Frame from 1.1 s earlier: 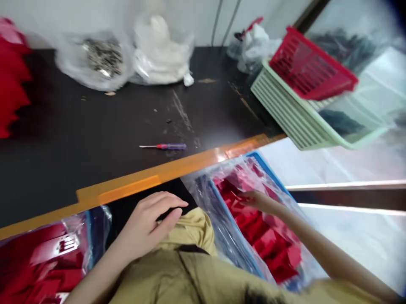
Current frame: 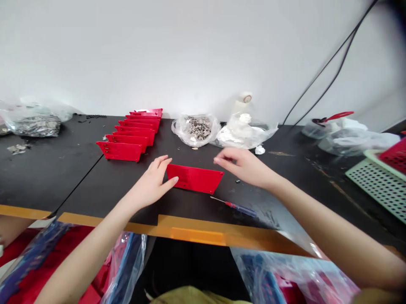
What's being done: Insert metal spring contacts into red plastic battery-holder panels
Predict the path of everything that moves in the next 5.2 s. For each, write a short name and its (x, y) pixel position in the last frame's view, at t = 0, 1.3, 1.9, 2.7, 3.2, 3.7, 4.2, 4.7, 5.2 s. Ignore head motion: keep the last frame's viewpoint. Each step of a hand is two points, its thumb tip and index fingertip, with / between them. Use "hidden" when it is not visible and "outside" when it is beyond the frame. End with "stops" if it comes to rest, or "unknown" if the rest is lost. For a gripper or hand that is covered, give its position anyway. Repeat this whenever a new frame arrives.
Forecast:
red plastic battery-holder panel: (195, 179) (194, 199) (195, 193) (203, 199) (206, 203) (204, 198) (204, 200) stops
purple-handled screwdriver: (236, 207) (198, 130) (206, 141) (224, 169) (224, 168) (236, 162) (227, 174) (221, 178) (234, 172)
small metal spring contact: hidden hidden hidden (210, 174) (214, 174) (218, 164) (210, 175) (204, 175) hidden
left hand: (176, 176)/(172, 160) (181, 184)/(179, 164) (171, 169)/(167, 181) (194, 172)/(190, 171) (195, 174)/(194, 176) (196, 171)/(196, 170) (198, 172)/(200, 171) (202, 177)/(200, 173) (202, 177)/(200, 173)
right hand: (214, 161)/(216, 166) (194, 134)/(198, 133) unknown

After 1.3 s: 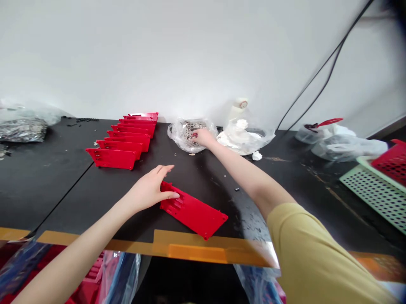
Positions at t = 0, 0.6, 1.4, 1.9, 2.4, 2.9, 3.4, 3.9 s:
red plastic battery-holder panel: (193, 211) (194, 206) (202, 212) (205, 216) (204, 212) (204, 214) stops
purple-handled screwdriver: (195, 135) (203, 147) (223, 179) (224, 178) (237, 172) (229, 187) (221, 190) (236, 185)
small metal spring contact: hidden hidden (210, 184) (213, 184) (218, 174) (210, 187) (203, 186) hidden
left hand: (179, 195)/(176, 172) (168, 180)/(163, 192) (192, 181)/(188, 180) (193, 184)/(192, 185) (194, 181)/(195, 180) (196, 183)/(198, 182) (201, 189)/(199, 184) (201, 189)/(199, 184)

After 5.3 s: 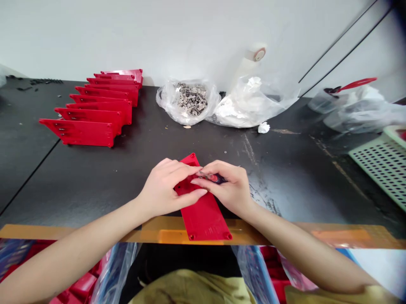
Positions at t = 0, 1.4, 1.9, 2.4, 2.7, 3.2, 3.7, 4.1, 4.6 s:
purple-handled screwdriver: (213, 177) (200, 159) (199, 161) (202, 157) (201, 160) (202, 165) (205, 155) (205, 144) (208, 135)
left hand: (203, 188)/(201, 174) (184, 160)/(184, 168) (183, 161)/(183, 168) (184, 161)/(183, 169) (184, 161)/(184, 169) (185, 161)/(184, 169) (186, 165)/(184, 169) (184, 168)/(183, 167) (187, 171)/(188, 162)
right hand: (193, 180)/(198, 177) (190, 161)/(189, 163) (192, 162)/(190, 163) (192, 160)/(192, 161) (192, 162)/(191, 164) (196, 163)/(191, 165) (192, 161)/(193, 157) (200, 150)/(196, 142) (209, 141)/(212, 135)

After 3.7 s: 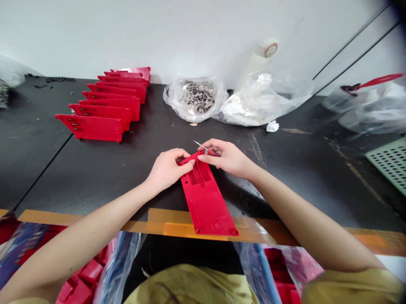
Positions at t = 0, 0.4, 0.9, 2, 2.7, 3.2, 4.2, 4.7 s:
purple-handled screwdriver: (211, 152) (212, 141) (216, 131) (223, 152) (220, 152) (219, 150) (220, 154) (218, 151)
left hand: (192, 162)/(190, 165) (190, 164)/(189, 163) (193, 167)/(194, 158) (193, 167)/(196, 160) stops
right hand: (198, 157)/(199, 154) (206, 146)/(202, 139) (216, 137)/(220, 132) (211, 146)/(220, 151) (205, 147)/(214, 154) (204, 148)/(213, 151) (205, 151)/(210, 157) (202, 150)/(213, 154)

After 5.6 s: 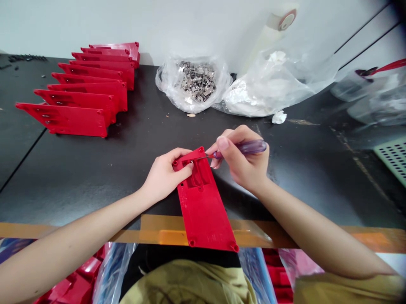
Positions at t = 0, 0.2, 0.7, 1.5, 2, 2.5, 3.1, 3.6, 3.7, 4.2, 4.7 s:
purple-handled screwdriver: (230, 151) (227, 154) (224, 157) (227, 156) (224, 165) (224, 152) (233, 147) (226, 150) (225, 150) (261, 113) (202, 91)
right hand: (217, 143)/(222, 155) (212, 146)/(219, 160) (207, 154)/(217, 164) (212, 150)/(217, 162) (199, 162)/(212, 173) (205, 146)/(220, 160) (221, 136)/(228, 151) (202, 148)/(224, 157) (201, 145)/(223, 155) (269, 70)/(255, 104) (198, 99)/(203, 98)

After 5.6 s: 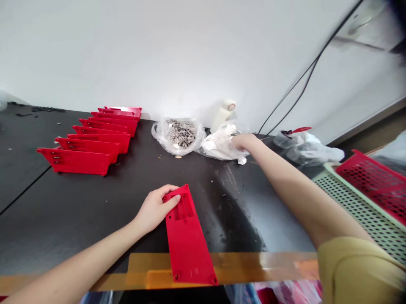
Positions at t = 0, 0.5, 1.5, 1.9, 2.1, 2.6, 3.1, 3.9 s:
purple-handled screwdriver: hidden hidden (199, 179) (190, 177) (188, 178) (189, 180) (186, 188) (185, 194)
small metal spring contact: hidden hidden (183, 187) (180, 190) (176, 189) (175, 187) (179, 197) (174, 196)
left hand: (181, 195)/(182, 193) (182, 196)/(182, 195) (183, 203)/(182, 190) (182, 197)/(169, 185) (178, 191)/(172, 190) (175, 188)/(177, 189) (166, 188)/(167, 194) (170, 190)/(170, 197)

